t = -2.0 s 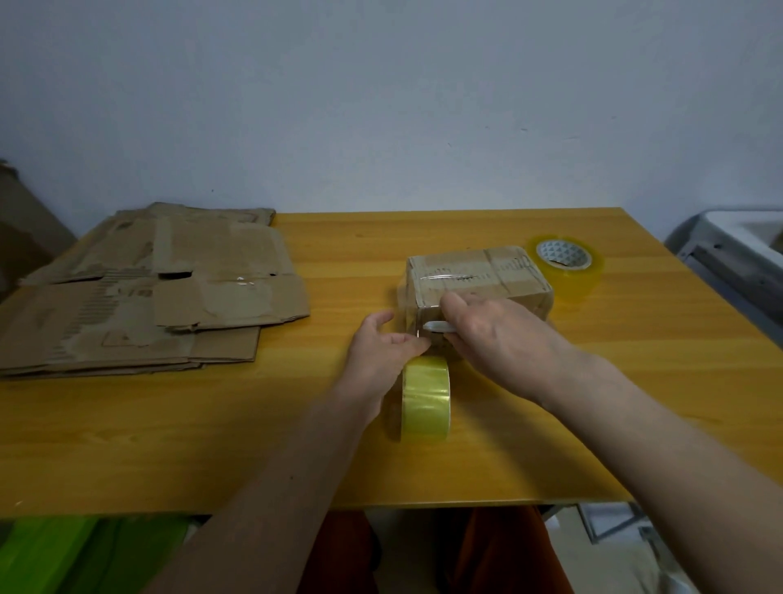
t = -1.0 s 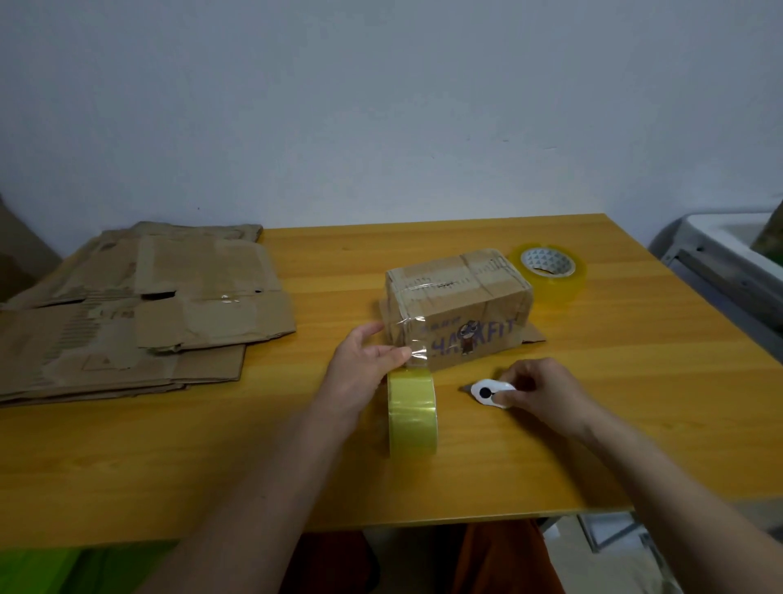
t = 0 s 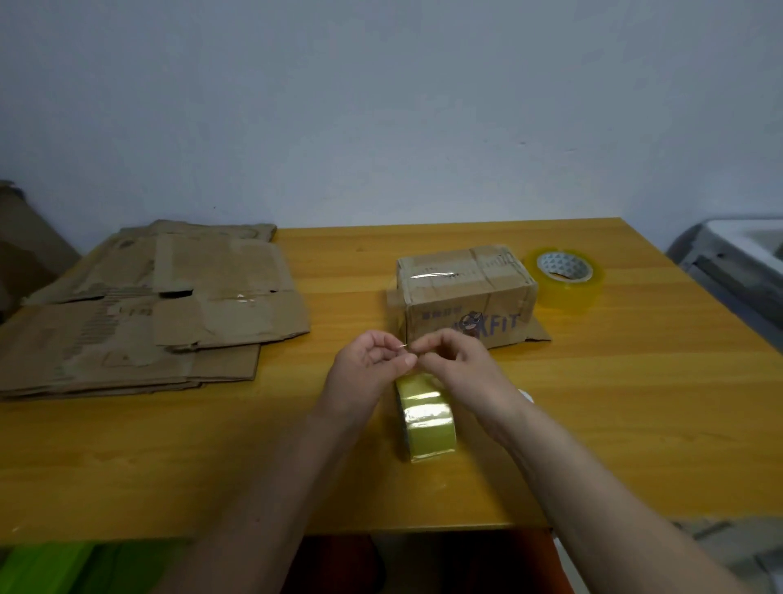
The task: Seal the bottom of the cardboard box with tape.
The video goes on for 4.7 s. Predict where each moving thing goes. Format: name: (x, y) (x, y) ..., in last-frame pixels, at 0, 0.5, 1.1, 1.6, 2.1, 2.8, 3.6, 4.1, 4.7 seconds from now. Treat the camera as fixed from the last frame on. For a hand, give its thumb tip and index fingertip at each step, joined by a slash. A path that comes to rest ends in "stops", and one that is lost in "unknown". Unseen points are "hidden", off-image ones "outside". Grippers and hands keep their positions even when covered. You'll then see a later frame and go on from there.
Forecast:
cardboard box with blue lettering: (466, 299) (466, 299) (466, 299) (466, 299) (466, 299) (479, 304) (411, 328) (404, 324) (401, 326)
thin yellowish tape roll: (426, 416) (430, 407) (435, 401) (439, 401) (435, 400) (544, 374) (607, 382) stops
left hand: (412, 362)/(403, 352) (411, 343)/(407, 341) (420, 361)/(420, 339) (420, 363)/(420, 359) (409, 357)/(411, 361) (466, 265)/(461, 240) (411, 305)/(401, 275) (416, 380)/(398, 283) (387, 293)/(399, 310)
right hand: (414, 361)/(409, 352) (428, 336)/(433, 358) (432, 334)/(439, 360) (434, 334)/(441, 362) (432, 353)/(419, 327) (540, 377)/(531, 330) (441, 270)/(416, 265) (409, 345)/(404, 293) (423, 285)/(394, 297)

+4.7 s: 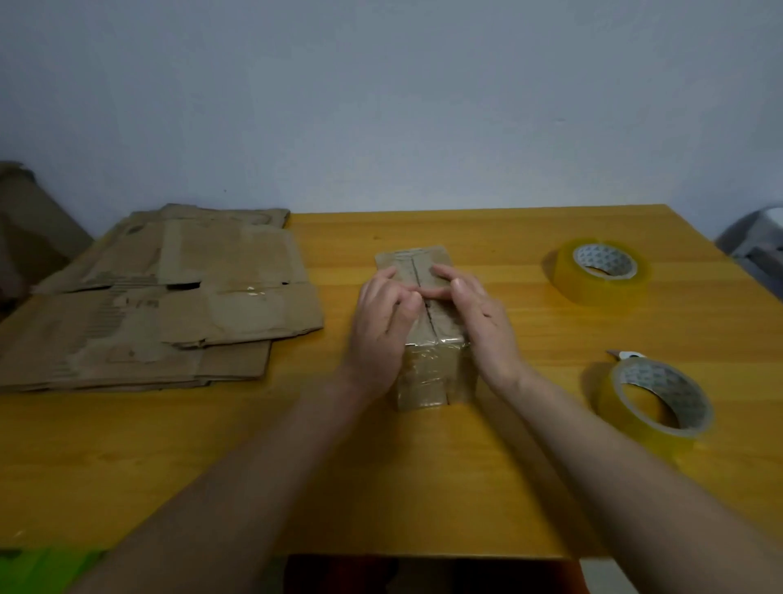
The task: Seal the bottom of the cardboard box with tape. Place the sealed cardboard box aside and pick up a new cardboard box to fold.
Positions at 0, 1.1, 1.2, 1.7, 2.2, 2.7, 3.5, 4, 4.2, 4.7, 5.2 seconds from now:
cardboard box with blue lettering: (423, 328) (437, 329) (438, 328) (441, 349) (440, 349) (439, 340) (370, 361) (398, 347) (415, 337) (444, 294) (497, 191)
left hand: (409, 294)/(422, 309) (449, 314)/(416, 288) (447, 313)/(422, 288) (433, 326)/(429, 296) (389, 284)/(354, 277) (494, 339)/(444, 227) (284, 299)/(282, 300) (355, 324)/(348, 300) (385, 340)/(376, 337) (420, 354)/(386, 246) (483, 213)/(441, 178)
right hand: (450, 285)/(416, 296) (447, 299)/(420, 307) (450, 292)/(432, 284) (440, 262)/(453, 249) (488, 268)/(459, 298) (542, 317)/(561, 311) (365, 331)/(386, 307) (405, 375)/(412, 366) (426, 336)/(451, 351) (486, 347)/(476, 276) (534, 199)/(538, 186)

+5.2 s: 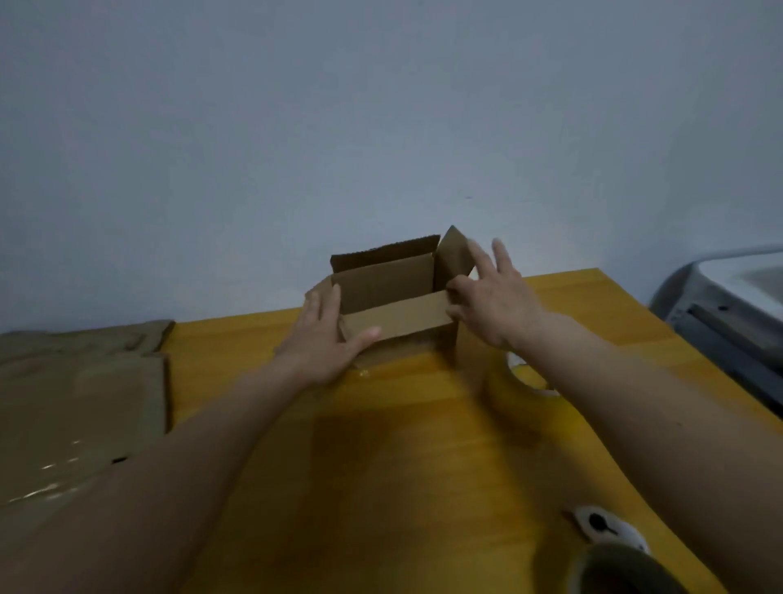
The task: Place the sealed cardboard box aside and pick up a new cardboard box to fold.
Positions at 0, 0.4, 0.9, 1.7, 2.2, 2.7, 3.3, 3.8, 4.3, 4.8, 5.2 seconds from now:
cardboard box with blue lettering: (391, 304) (580, 267) (604, 251) (600, 272) stops
cardboard box with white label strips: (76, 423) (76, 423) (76, 423) (76, 423) (102, 437) (171, 436) (274, 464) (304, 473) (282, 458) (294, 473) (307, 455)
left hand: (382, 327)/(335, 280) (561, 291)/(529, 246) (572, 271)/(547, 227) (137, 572)/(129, 474) outside outside outside/(184, 533) (212, 565)/(235, 584) (57, 529)/(64, 552) (75, 546)/(71, 571) (110, 473)/(137, 462)
right hand: (445, 300)/(450, 279) (639, 295)/(634, 251) (664, 277)/(660, 226) (329, 484)/(295, 465) outside/(80, 526) outside/(110, 468) (158, 510)/(191, 505) (268, 498)/(250, 462) (275, 540)/(242, 496) (281, 542)/(230, 525) (323, 546)/(279, 440)

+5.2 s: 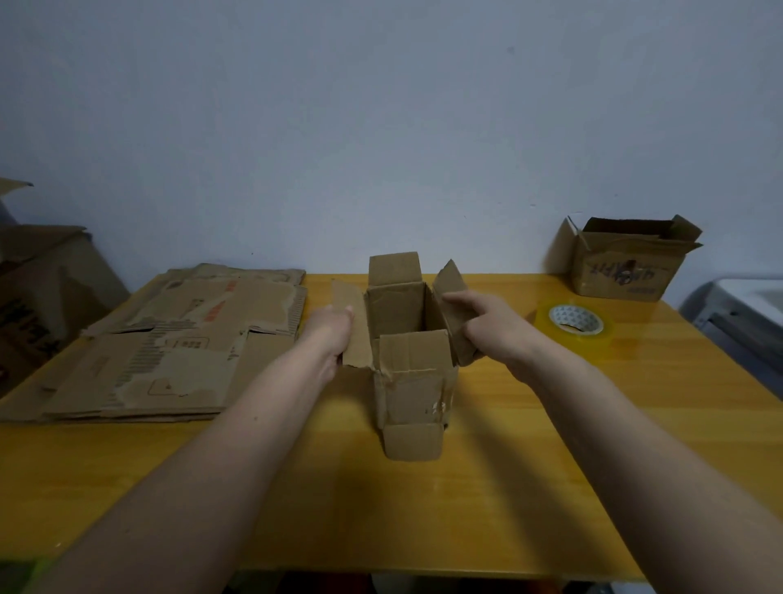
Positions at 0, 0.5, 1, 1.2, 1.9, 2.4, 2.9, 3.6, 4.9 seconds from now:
cardboard box with white label strips: (409, 355) (408, 353) (401, 335) (402, 331) (412, 337) (410, 356) (416, 365) (422, 372) (428, 382)
left hand: (349, 304)/(346, 312) (366, 307)/(337, 305) (371, 309)/(382, 321) (368, 300)/(393, 314) (381, 316)/(399, 332) (387, 322)/(391, 341) (380, 338)/(387, 302) (421, 379)/(385, 386) (446, 411)/(414, 326)
right hand: (466, 331)/(441, 292) (458, 335)/(435, 302) (439, 319)/(449, 268) (442, 324)/(443, 286) (464, 302)/(425, 324) (450, 328)/(447, 340) (453, 338)/(459, 336) (457, 341)/(436, 334) (425, 366)/(428, 296)

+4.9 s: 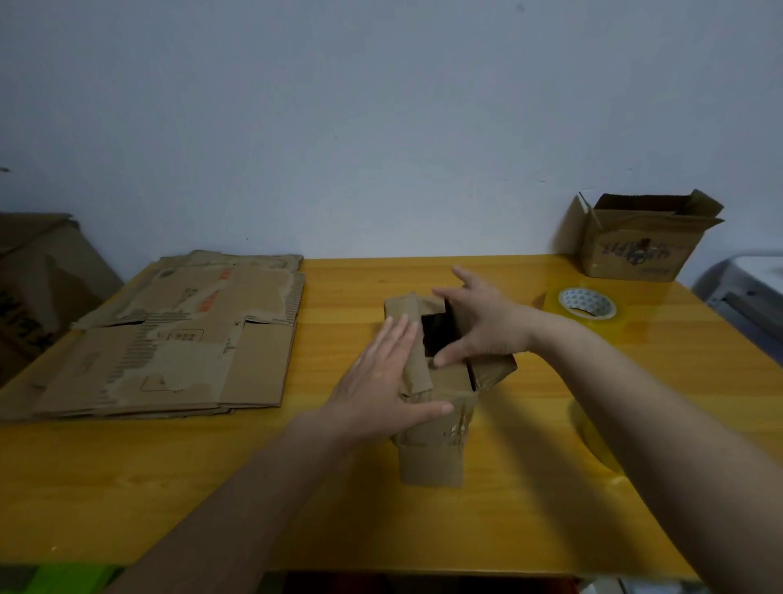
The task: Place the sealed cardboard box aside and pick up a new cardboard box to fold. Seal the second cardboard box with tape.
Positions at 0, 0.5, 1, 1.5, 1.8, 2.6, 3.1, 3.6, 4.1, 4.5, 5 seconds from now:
cardboard box with white label strips: (434, 376) (426, 377) (428, 404) (430, 383) (429, 379) (432, 377) (437, 381) (431, 385) (431, 384) (428, 384) (434, 383)
thin yellowish tape roll: (601, 438) (601, 438) (601, 438) (601, 438) (601, 438) (608, 352) (474, 306) (436, 301) (413, 302) (436, 300) (446, 309)
left hand: (453, 406)/(418, 315) (458, 409)/(418, 325) (433, 433)/(446, 341) (496, 395)/(465, 325) (494, 393)/(485, 326) (495, 415)/(475, 324) (462, 343)/(435, 307) (425, 314)/(419, 318) (393, 302)/(397, 308) (400, 298)/(404, 308) (383, 311)/(387, 315)
right hand: (430, 358)/(432, 283) (424, 368)/(429, 325) (460, 393)/(421, 335) (478, 347)/(478, 315) (490, 349)/(485, 319) (567, 342)/(552, 328) (472, 292)/(452, 287) (443, 345)/(455, 305) (435, 334)/(449, 255) (462, 303)/(489, 256) (479, 333)/(469, 263)

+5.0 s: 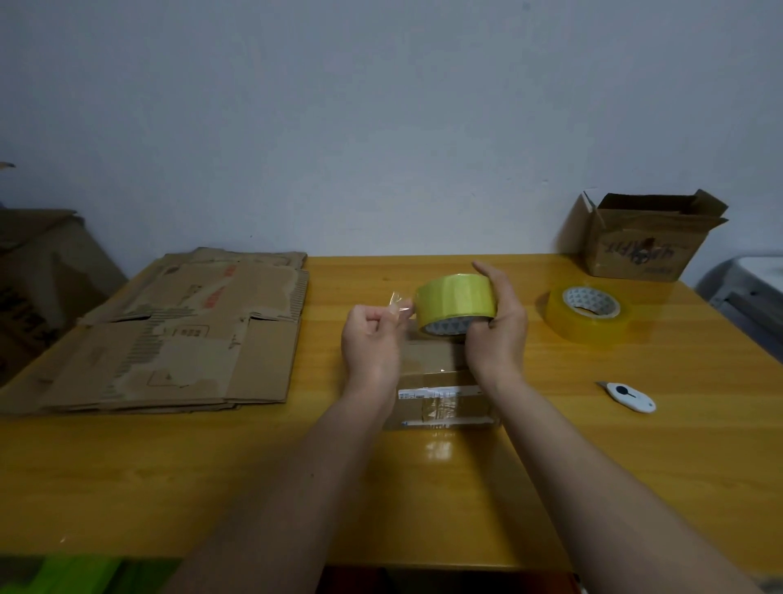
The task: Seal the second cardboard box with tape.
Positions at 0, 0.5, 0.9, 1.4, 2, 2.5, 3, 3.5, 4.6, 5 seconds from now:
cardboard box with white label strips: (440, 380) (434, 375) (426, 375) (428, 377) (431, 380) (445, 371) (442, 372) (450, 367) (452, 327) (452, 322)
thin yellowish tape roll: (455, 305) (453, 293) (426, 317) (422, 316) (424, 315) (477, 307) (488, 303) (548, 314) (503, 426) (487, 418)
left hand: (390, 307)/(393, 312) (373, 305)/(380, 312) (322, 332)/(333, 338) (364, 360)/(377, 375) (439, 385)/(384, 299) (438, 379)/(389, 299) (462, 382)/(412, 289) (466, 383)/(418, 290) (455, 330)/(472, 309) (491, 374)/(472, 308)
right hand: (485, 330)/(476, 260) (481, 298)/(475, 263) (458, 316)/(449, 268) (449, 309)/(444, 287) (447, 308)/(444, 291) (492, 308)/(489, 304) (518, 298)/(507, 278) (584, 305)/(564, 273) (486, 374)/(523, 409) (591, 368)/(595, 375)

